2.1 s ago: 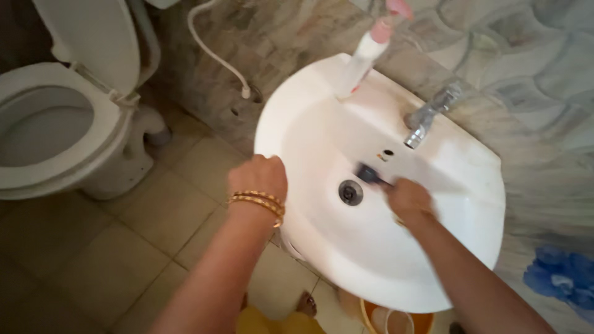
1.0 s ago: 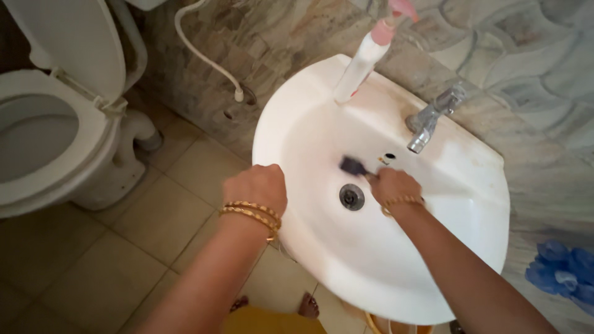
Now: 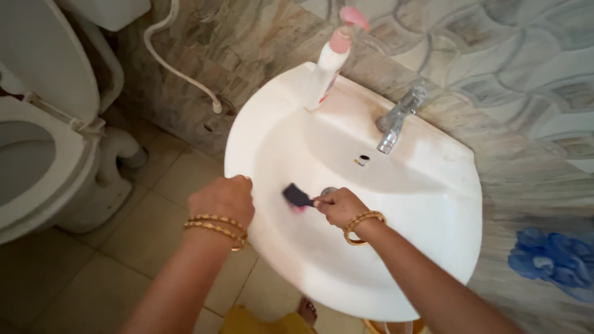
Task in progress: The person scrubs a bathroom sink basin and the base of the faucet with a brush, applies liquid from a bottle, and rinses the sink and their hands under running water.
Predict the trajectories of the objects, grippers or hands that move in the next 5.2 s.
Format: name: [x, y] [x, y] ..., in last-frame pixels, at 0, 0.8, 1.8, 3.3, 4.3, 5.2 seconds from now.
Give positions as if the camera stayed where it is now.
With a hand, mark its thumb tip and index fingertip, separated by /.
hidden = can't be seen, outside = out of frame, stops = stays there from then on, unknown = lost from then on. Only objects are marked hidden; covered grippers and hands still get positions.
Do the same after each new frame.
black scrub brush with pink bristles: [312, 202] [373, 261] [371, 196] [393, 179] [369, 178] [360, 184]
left hand: [247, 196]/[244, 196] [241, 194]/[242, 189] [242, 195]/[241, 195] [244, 198]/[243, 186] stops
right hand: [317, 204]/[315, 207] [381, 260]/[380, 268] [375, 202]/[381, 207] [395, 185]/[404, 192] [369, 181]/[378, 188] [361, 186]/[369, 195]

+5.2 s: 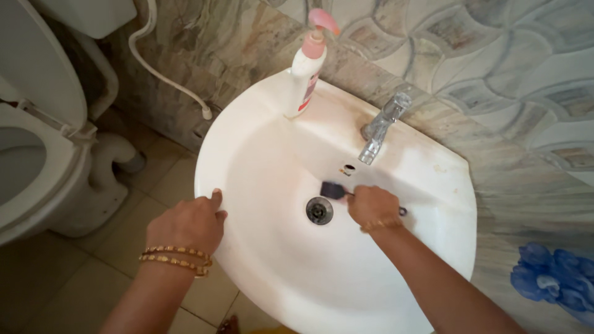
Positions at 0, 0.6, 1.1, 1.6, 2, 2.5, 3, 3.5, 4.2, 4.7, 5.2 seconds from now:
black scrub brush with pink bristles: [349, 194] [432, 179] [412, 169] [401, 173] [401, 180] [408, 187] [426, 190] [431, 170] [420, 176] stops
chrome faucet handle: [399, 103] [399, 103] [399, 103] [399, 103] [399, 103] [399, 103] [399, 103] [399, 103] [390, 115] stops
left hand: [222, 211]/[218, 202] [224, 208]/[215, 209] [226, 217]/[216, 213] [224, 215]/[214, 205] [222, 209]/[211, 205] [221, 214]/[209, 207] [225, 218]/[210, 218] [262, 197]/[246, 194] [381, 133]/[381, 138] [392, 135]/[394, 134] [333, 186]/[340, 188]
right hand: [350, 196]/[359, 205] [442, 182]/[442, 179] [424, 180]/[416, 172] [412, 184]/[405, 177] [413, 194]/[403, 180] [421, 201]/[409, 182] [434, 202]/[426, 184] [434, 179]/[435, 164] [369, 186]/[363, 187] [352, 192]/[344, 183] [428, 120]/[416, 113]

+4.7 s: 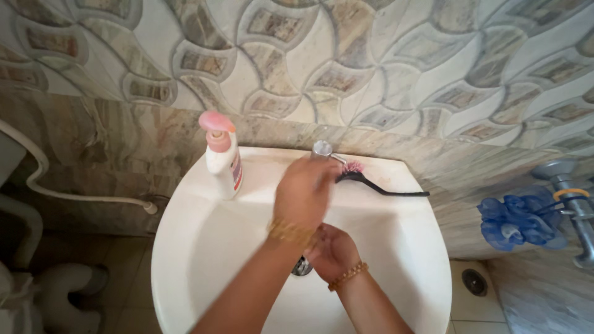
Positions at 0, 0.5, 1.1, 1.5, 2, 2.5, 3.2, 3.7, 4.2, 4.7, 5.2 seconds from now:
left hand: [327, 174]/[329, 171] [300, 227]/[307, 225] [299, 222]/[310, 220] [295, 223]/[304, 223] [288, 211]/[306, 211] [297, 222]/[310, 224] [296, 217]/[305, 218] [287, 223]/[300, 223] [308, 228]/[320, 229] [350, 167]/[345, 166] [321, 175]/[321, 173]
right hand: [319, 226]/[308, 221] [353, 145]/[340, 143] [348, 202]/[340, 202] [328, 227]/[320, 225] [313, 195]/[314, 179] [320, 230]/[312, 231] [323, 173]/[319, 170] [334, 209]/[329, 203] [335, 226]/[323, 225] [320, 234]/[306, 227] [385, 210]/[376, 212]

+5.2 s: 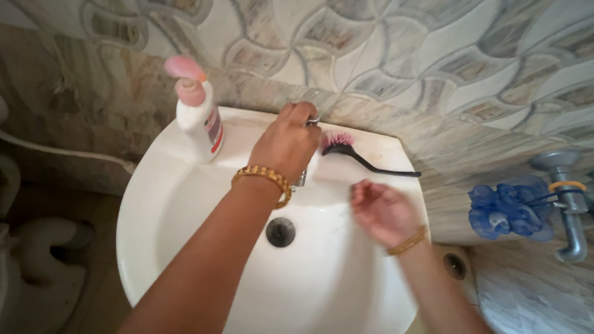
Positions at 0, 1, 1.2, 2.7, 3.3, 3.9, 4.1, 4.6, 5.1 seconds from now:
black scrub brush with pink bristles: [365, 163] [352, 226] [258, 252] [300, 264] [263, 268] [307, 272] [231, 241] [243, 216] [222, 229]
left hand: [311, 143]/[311, 142] [169, 285]/[139, 272] [165, 296]/[145, 280] [149, 298]/[144, 286] [146, 293]/[147, 282] [147, 284]/[147, 272] [150, 286]/[154, 279] [161, 304]/[154, 276] [149, 287]/[153, 278]
right hand: [376, 187]/[366, 188] [364, 237]/[359, 233] [262, 247]/[270, 251] [305, 253]/[303, 261] [269, 258]/[287, 267] [318, 262]/[320, 264] [241, 248]/[232, 249] [245, 224]/[240, 220] [233, 240]/[227, 235]

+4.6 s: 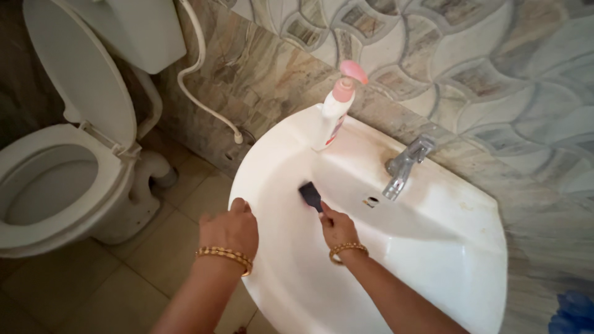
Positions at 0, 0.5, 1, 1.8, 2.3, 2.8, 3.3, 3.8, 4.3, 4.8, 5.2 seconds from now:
black scrub brush with pink bristles: [319, 208] [301, 209] [291, 206] [310, 203] [315, 201] [301, 230] [309, 255] [319, 264] [317, 262] [394, 288] [370, 213]
left hand: [243, 242]/[244, 219] [242, 224]/[243, 220] [243, 226]/[243, 221] [247, 225]/[247, 222] [244, 229]/[243, 226] [244, 225]/[243, 230] [243, 222]/[241, 226] [244, 221]/[243, 224] [245, 220]/[244, 225] [248, 221]/[245, 227] [251, 222]/[248, 230]
right hand: [318, 216]/[314, 211] [306, 223]/[300, 218] [300, 222]/[295, 211] [312, 213]/[307, 203] [316, 214]/[311, 210] [312, 234]/[305, 227] [319, 261]/[308, 256] [324, 265]/[314, 261] [322, 262]/[314, 262] [398, 292]/[388, 286] [373, 224]/[371, 222]

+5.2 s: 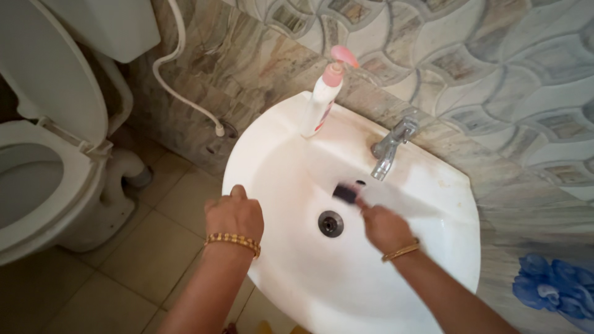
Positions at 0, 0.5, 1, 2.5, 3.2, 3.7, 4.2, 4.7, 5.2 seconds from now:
black scrub brush with pink bristles: [359, 201] [355, 189] [346, 196] [367, 198] [400, 207] [377, 192] [409, 207] [447, 220] [422, 213]
right hand: [363, 211]/[361, 209] [363, 203]/[358, 192] [349, 202]/[346, 198] [371, 206]/[367, 195] [401, 217]/[402, 203] [387, 202]/[385, 190] [411, 215]/[410, 200] [445, 225]/[442, 210] [428, 221]/[422, 207]

